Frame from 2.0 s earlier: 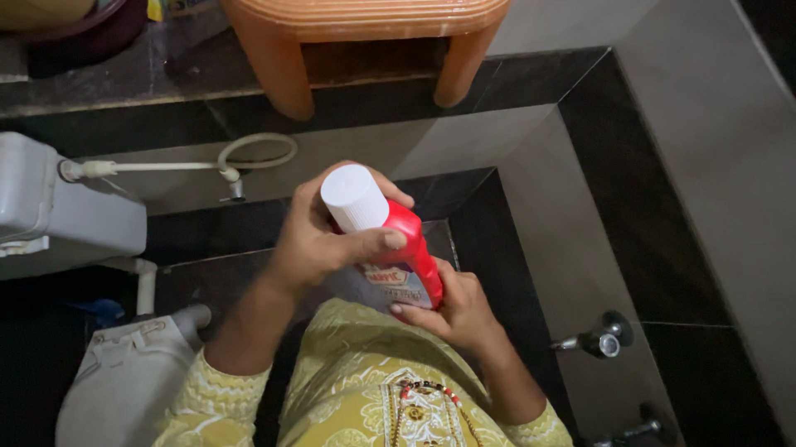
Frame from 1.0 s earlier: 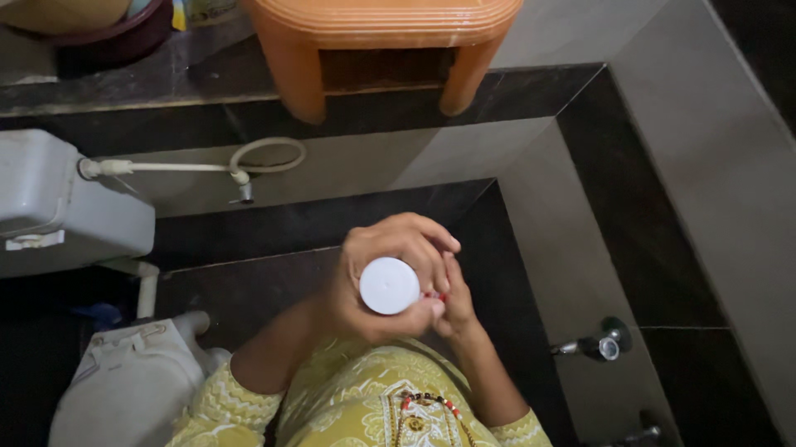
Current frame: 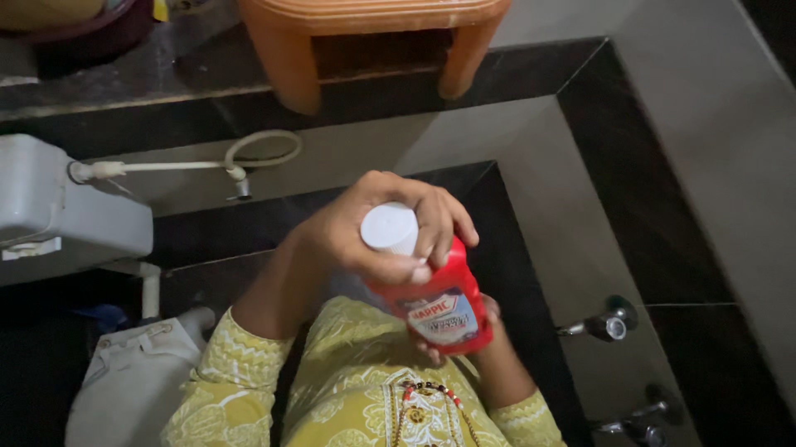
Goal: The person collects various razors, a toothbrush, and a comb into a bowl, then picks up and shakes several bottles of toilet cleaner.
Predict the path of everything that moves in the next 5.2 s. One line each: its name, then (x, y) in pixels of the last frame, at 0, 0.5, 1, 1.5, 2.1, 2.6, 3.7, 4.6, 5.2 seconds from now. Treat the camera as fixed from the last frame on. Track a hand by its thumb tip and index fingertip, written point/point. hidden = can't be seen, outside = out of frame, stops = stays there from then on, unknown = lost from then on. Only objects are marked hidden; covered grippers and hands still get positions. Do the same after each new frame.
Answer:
red Harpic cleaner bottle with white cap: (425, 283) (402, 255) (386, 263) (397, 240) (448, 170) (445, 176) (394, 302) (353, 301) (344, 189)
left hand: (416, 277)/(411, 261) (432, 230)/(416, 171) (414, 233)/(428, 198) (390, 188)/(369, 127) (487, 351)/(457, 243) (484, 333)/(462, 209) (329, 364)/(360, 326) (319, 278)/(288, 213) (327, 223)/(341, 172)
right hand: (466, 327)/(405, 293) (390, 305)/(430, 229) (395, 326)/(406, 243) (411, 313)/(395, 264) (504, 274)/(439, 213) (454, 262)/(426, 220) (436, 338)/(404, 296) (438, 342)/(377, 291) (363, 292)/(408, 219)

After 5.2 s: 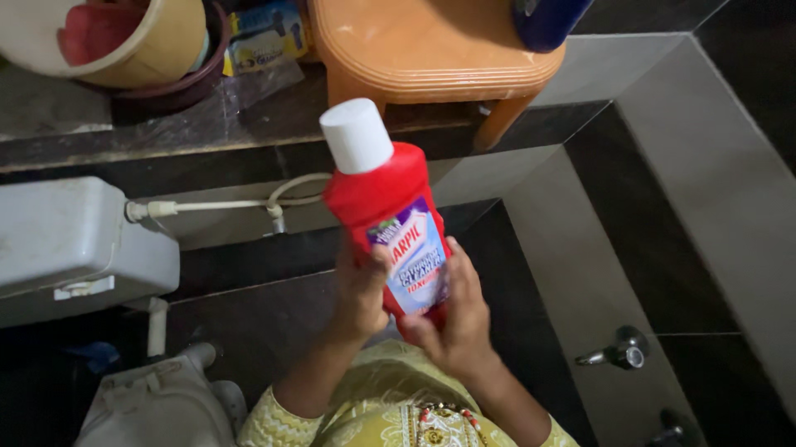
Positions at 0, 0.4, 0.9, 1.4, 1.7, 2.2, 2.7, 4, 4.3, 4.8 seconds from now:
red Harpic cleaner bottle with white cap: (392, 226) (428, 279) (445, 355) (408, 301) (400, 291) (375, 271) (395, 285) (398, 229) (413, 247) (414, 252)
left hand: (381, 257)/(389, 211) (450, 322)/(443, 249) (436, 382)/(447, 347) (431, 320)/(415, 284) (421, 310)/(400, 271) (392, 283)/(379, 253) (390, 308)/(394, 243) (403, 277)/(384, 234) (387, 248)/(400, 240) (467, 295)/(439, 233)
right hand: (403, 321)/(446, 255) (439, 284)/(461, 184) (506, 434)/(488, 408) (418, 296)/(436, 307) (405, 262)/(413, 278) (381, 333)/(392, 288) (432, 357)/(377, 306) (413, 332)/(424, 279) (417, 360)/(420, 278) (422, 315)/(437, 256)

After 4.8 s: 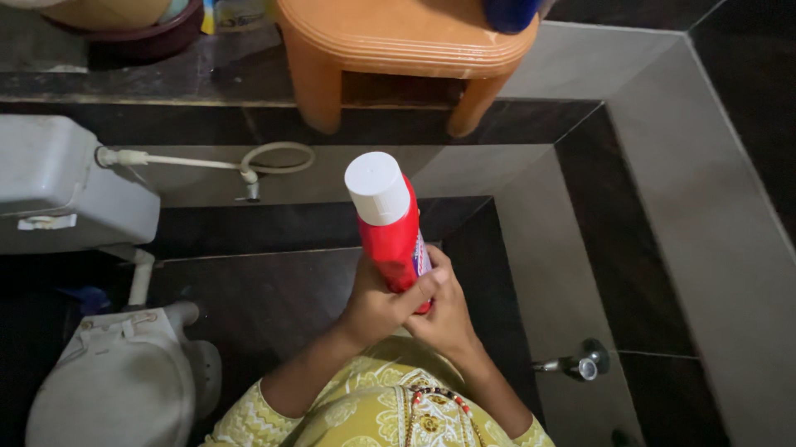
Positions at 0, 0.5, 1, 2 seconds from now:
red Harpic cleaner bottle with white cap: (394, 238) (387, 249) (398, 250) (426, 302)
left hand: (440, 282)/(419, 220) (396, 278)/(413, 209) (406, 264)/(390, 214) (441, 353)/(422, 309)
right hand: (398, 303)/(418, 245) (411, 331)/(408, 272) (413, 322)/(417, 280) (512, 272)/(474, 265)

